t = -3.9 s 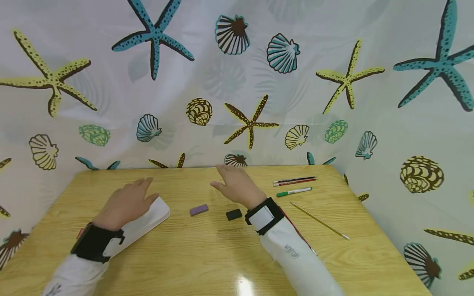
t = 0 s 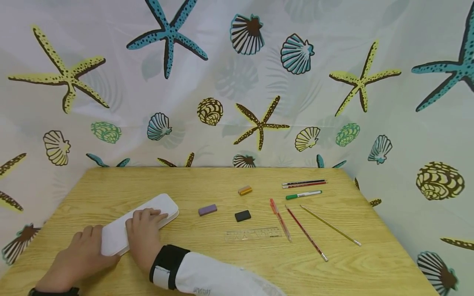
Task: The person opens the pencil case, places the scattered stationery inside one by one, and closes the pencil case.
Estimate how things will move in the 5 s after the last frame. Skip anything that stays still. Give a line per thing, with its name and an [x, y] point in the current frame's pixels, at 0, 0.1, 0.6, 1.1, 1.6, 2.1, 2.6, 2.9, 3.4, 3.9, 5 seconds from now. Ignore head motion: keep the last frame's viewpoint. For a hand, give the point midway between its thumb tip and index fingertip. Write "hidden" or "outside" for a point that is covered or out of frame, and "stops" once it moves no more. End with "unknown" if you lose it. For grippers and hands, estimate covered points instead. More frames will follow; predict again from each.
white plastic pencil case: [139, 224] [138, 224] [138, 224] [138, 224] [137, 225] [136, 224] [136, 224] [136, 224] [134, 227] [130, 222] [130, 218]
left hand: [119, 239] [119, 239] [118, 239] [119, 239] [119, 239] [119, 238] [120, 238] [119, 234] [112, 223] [99, 212] [90, 209]
right hand: [142, 224] [142, 223] [141, 222] [141, 222] [141, 220] [158, 207] [168, 202] [171, 201] [173, 209] [174, 212] [177, 211]

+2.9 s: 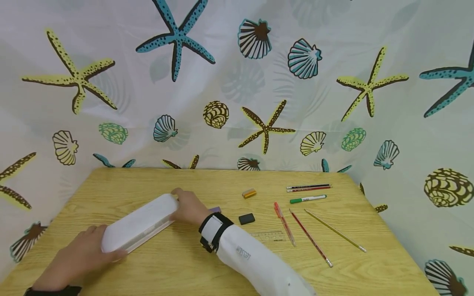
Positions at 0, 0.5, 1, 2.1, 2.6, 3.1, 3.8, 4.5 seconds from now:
white plastic pencil case: [141, 224] [139, 227] [135, 222] [135, 219] [134, 217] [135, 218] [140, 213] [162, 200]
left hand: [124, 234] [117, 223] [105, 212] [97, 209] [110, 238] [110, 239] [114, 233] [134, 209]
right hand: [176, 203] [177, 211] [178, 214] [181, 213] [181, 211] [181, 201] [183, 201] [200, 198]

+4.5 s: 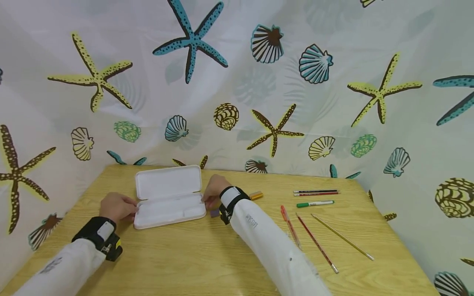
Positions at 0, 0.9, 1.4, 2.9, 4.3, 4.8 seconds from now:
white plastic pencil case: [170, 197] [188, 188] [198, 185] [205, 184] stops
left hand: [143, 205] [164, 190] [174, 186] [182, 186] stops
right hand: [207, 198] [222, 193] [230, 192] [227, 177] [216, 208] [218, 211]

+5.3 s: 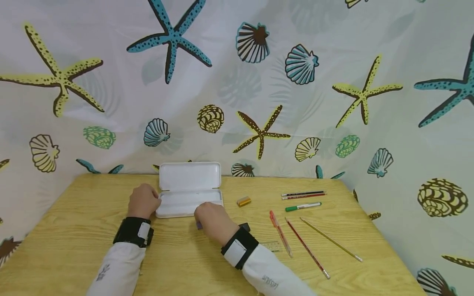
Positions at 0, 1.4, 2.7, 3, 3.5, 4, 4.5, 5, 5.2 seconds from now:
purple eraser: [199, 224] [208, 203] [212, 207] stops
clear plastic ruler: [270, 246] [270, 246] [270, 246] [270, 246] [270, 246] [270, 246] [250, 250] stops
right hand: [204, 221] [212, 200] [215, 200] [222, 211] [241, 228] [248, 234] [249, 245] stops

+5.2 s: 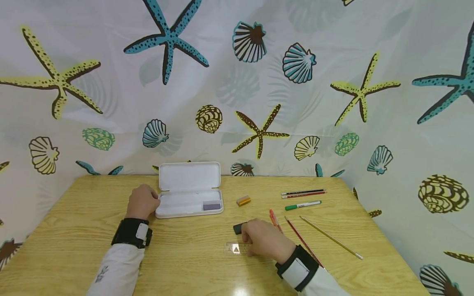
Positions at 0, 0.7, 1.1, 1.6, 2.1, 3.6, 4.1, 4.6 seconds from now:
clear plastic ruler: [250, 248] [250, 248] [247, 249] [237, 239] [212, 207] [184, 195] [182, 198] [183, 199]
right hand: [247, 244] [247, 244] [246, 239] [238, 233] [218, 204] [189, 183] [187, 189] [189, 192]

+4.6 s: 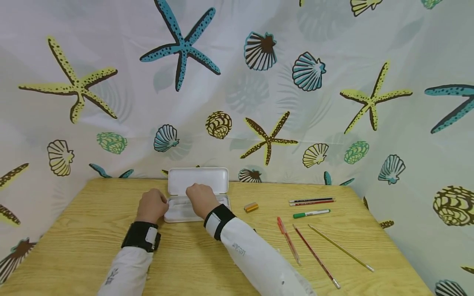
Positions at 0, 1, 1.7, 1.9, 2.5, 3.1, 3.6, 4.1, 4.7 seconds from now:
right hand: [197, 196] [199, 197] [233, 205] [240, 211] [245, 226] [247, 230] stops

